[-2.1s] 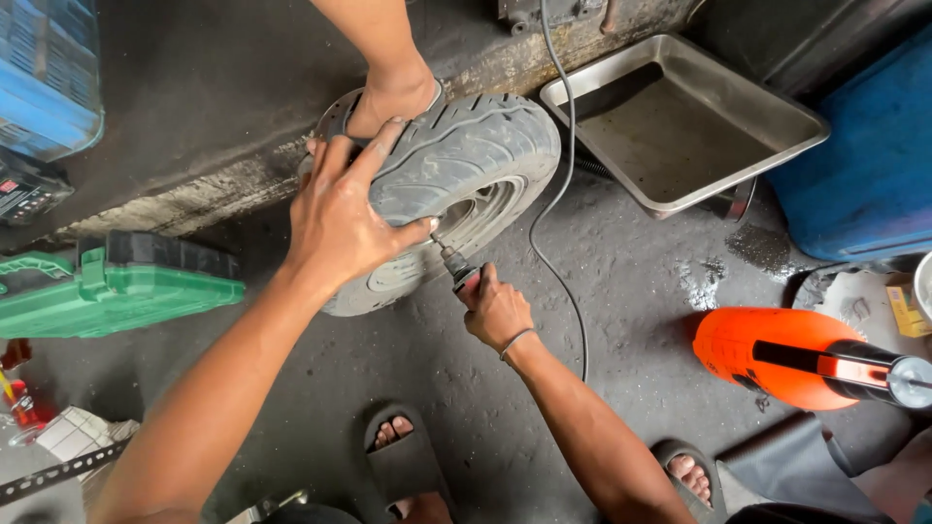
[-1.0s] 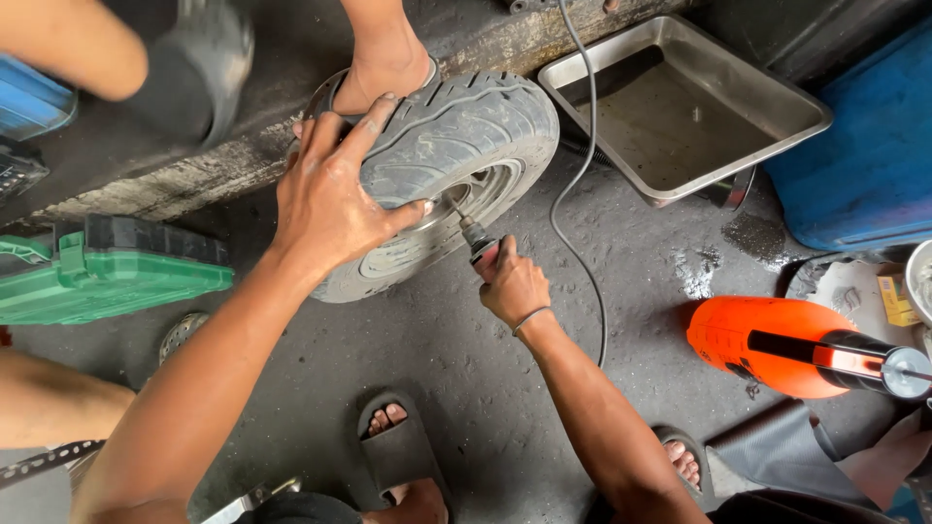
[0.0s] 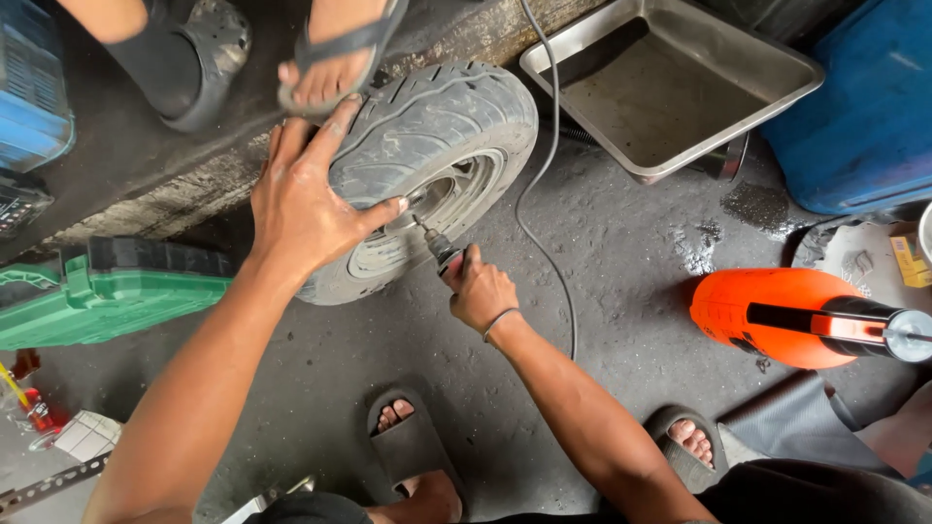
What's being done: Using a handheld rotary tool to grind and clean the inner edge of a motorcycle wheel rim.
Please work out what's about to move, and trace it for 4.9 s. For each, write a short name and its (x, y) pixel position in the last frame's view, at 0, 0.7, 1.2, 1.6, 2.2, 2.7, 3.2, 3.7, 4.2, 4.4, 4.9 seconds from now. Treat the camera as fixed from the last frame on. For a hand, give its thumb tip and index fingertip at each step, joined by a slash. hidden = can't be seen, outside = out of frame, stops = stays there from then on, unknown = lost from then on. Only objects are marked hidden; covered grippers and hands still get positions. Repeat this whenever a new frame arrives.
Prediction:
red and black corded rotary tool: (454, 266) (462, 261) (462, 262) (469, 254) (458, 263) (452, 271) (458, 266) (454, 269) (455, 268) (443, 278) (451, 273)
right hand: (460, 279)/(473, 269) (469, 276)/(480, 262) (468, 279)/(481, 261) (475, 265)/(487, 252) (465, 283)/(478, 260) (459, 296)/(470, 270) (463, 291)/(475, 261) (459, 293)/(471, 263) (456, 289)/(471, 263) (449, 308)/(459, 276) (454, 303)/(464, 272)

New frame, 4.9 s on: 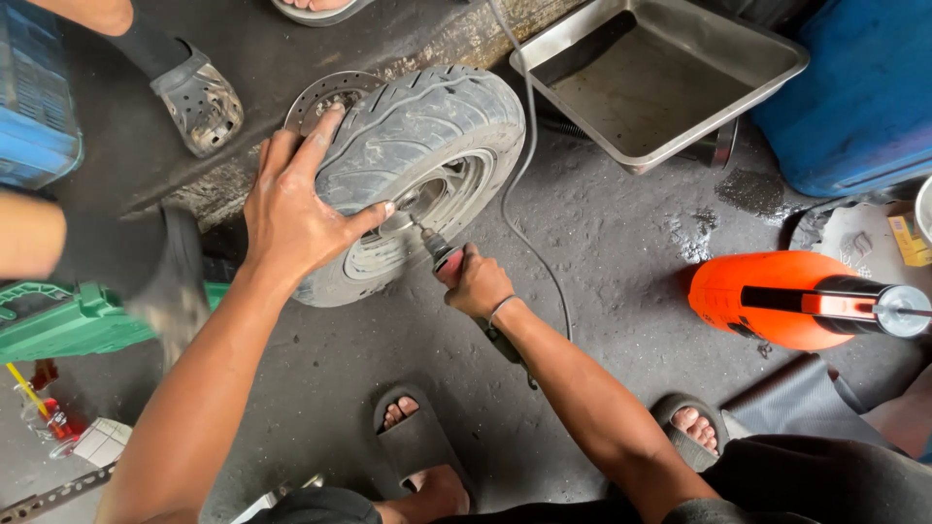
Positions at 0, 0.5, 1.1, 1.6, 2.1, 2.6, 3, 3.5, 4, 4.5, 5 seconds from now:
motorcycle wheel with grey tire: (405, 183) (384, 174) (361, 136) (359, 79) (374, 108) (407, 125) (406, 132) stops
red and black corded rotary tool: (451, 266) (461, 270) (462, 238) (462, 225) (466, 224) (469, 226) stops
left hand: (377, 209)/(340, 110) (368, 196)/(329, 88) (385, 174)/(348, 59) (378, 131)/(341, 14) (395, 140)/(358, 28) (406, 145)/(377, 37) (401, 149)/(370, 42) (408, 149)/(376, 42) (415, 149)/(380, 42) stops
right hand: (455, 296)/(464, 265) (466, 299)/(477, 270) (464, 249)/(478, 236) (468, 239)/(479, 221) (469, 240)/(480, 221) (477, 241)/(487, 223) (478, 243)/(490, 222) (478, 253)/(490, 224) stops

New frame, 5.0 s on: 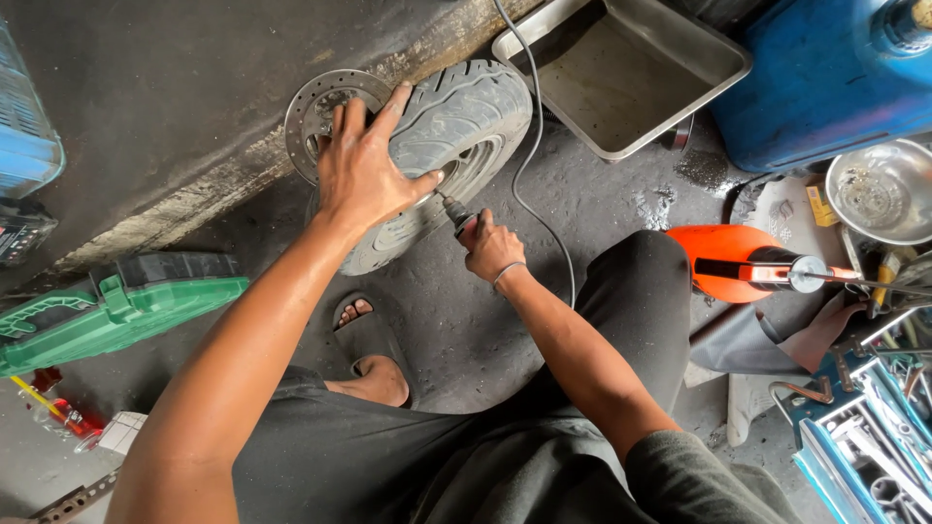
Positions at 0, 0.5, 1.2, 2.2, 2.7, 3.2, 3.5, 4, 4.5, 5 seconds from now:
red and black corded rotary tool: (470, 230) (463, 236) (465, 232) (463, 234) (458, 237) stops
right hand: (478, 252)/(486, 226) (470, 256)/(479, 234) (474, 254)/(482, 228) (469, 254)/(480, 231) (468, 256)/(475, 232) (461, 262)/(471, 238) stops

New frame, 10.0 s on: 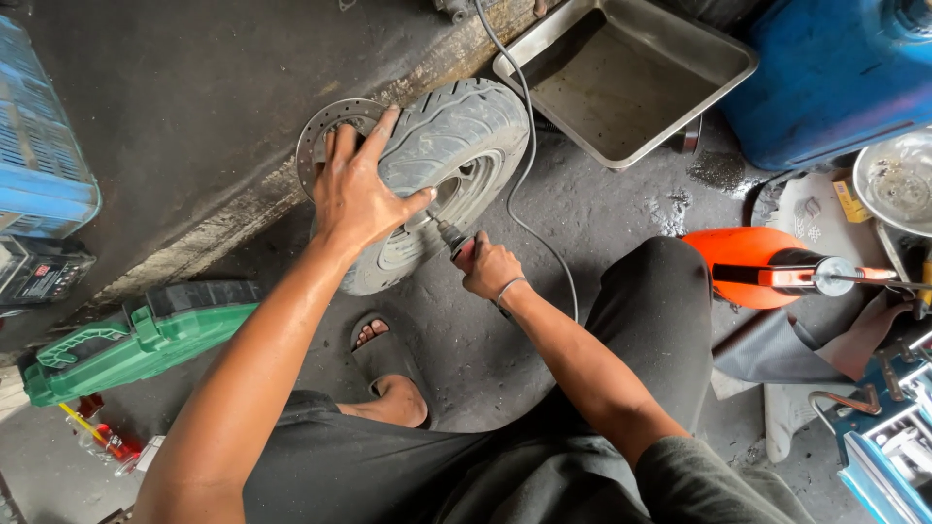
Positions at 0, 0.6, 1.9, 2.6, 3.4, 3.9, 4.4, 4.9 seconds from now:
motorcycle wheel with grey tire: (424, 185) (425, 183) (424, 183) (419, 186) (419, 184) (421, 184) (418, 190) (405, 207)
red and black corded rotary tool: (466, 255) (460, 262) (458, 263) (463, 257) (461, 260) (455, 261) (454, 266) (452, 276)
left hand: (423, 194)/(395, 112) (424, 194)/(396, 111) (425, 195)/(394, 111) (416, 198)/(385, 113) (417, 197)/(386, 113) (420, 199)/(387, 113) (404, 212)/(372, 127) (380, 254)/(339, 173)
right hand: (472, 277)/(481, 250) (463, 286)/(473, 256) (459, 290)/(471, 254) (467, 281)/(478, 253) (463, 285)/(474, 252) (459, 291)/(468, 255) (456, 297)/(466, 263) (452, 301)/(465, 273)

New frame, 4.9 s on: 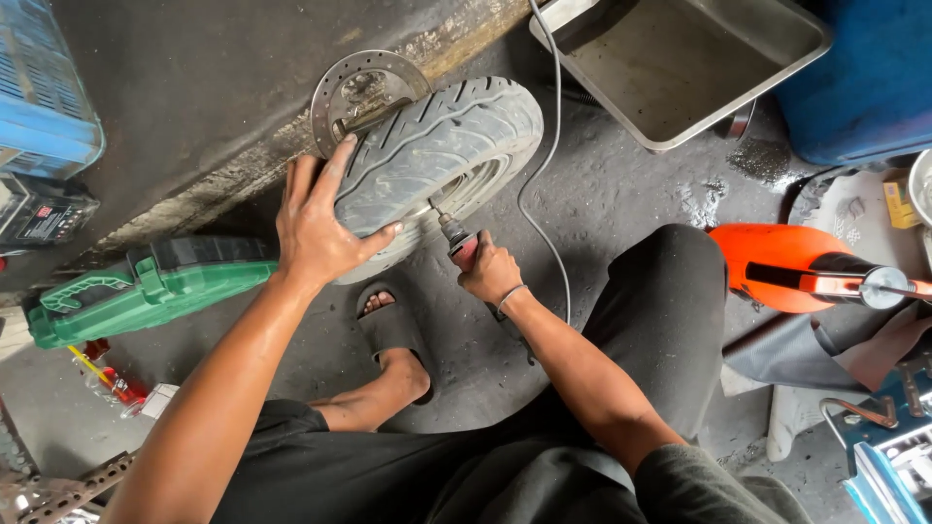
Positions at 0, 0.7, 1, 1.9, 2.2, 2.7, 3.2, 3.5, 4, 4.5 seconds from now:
red and black corded rotary tool: (466, 252) (452, 261) (474, 243) (473, 249) (468, 257) (508, 256) (514, 256) (515, 256) (508, 259) (496, 259)
left hand: (392, 227)/(354, 138) (398, 227)/(362, 139) (398, 224)/(361, 134) (408, 213)/(375, 119) (411, 195)/(379, 98) (412, 186)/(411, 161) (463, 237)/(437, 193) (465, 240)/(434, 199) (450, 249)/(421, 212) (449, 251)/(423, 213)
right hand: (464, 278)/(479, 250) (453, 285)/(467, 251) (475, 269)/(488, 242) (476, 273)/(489, 249) (468, 283)/(484, 254) (494, 281)/(513, 252) (506, 283)/(523, 256) (505, 283)/(524, 256) (499, 285)/(517, 257) (488, 287)/(506, 259)

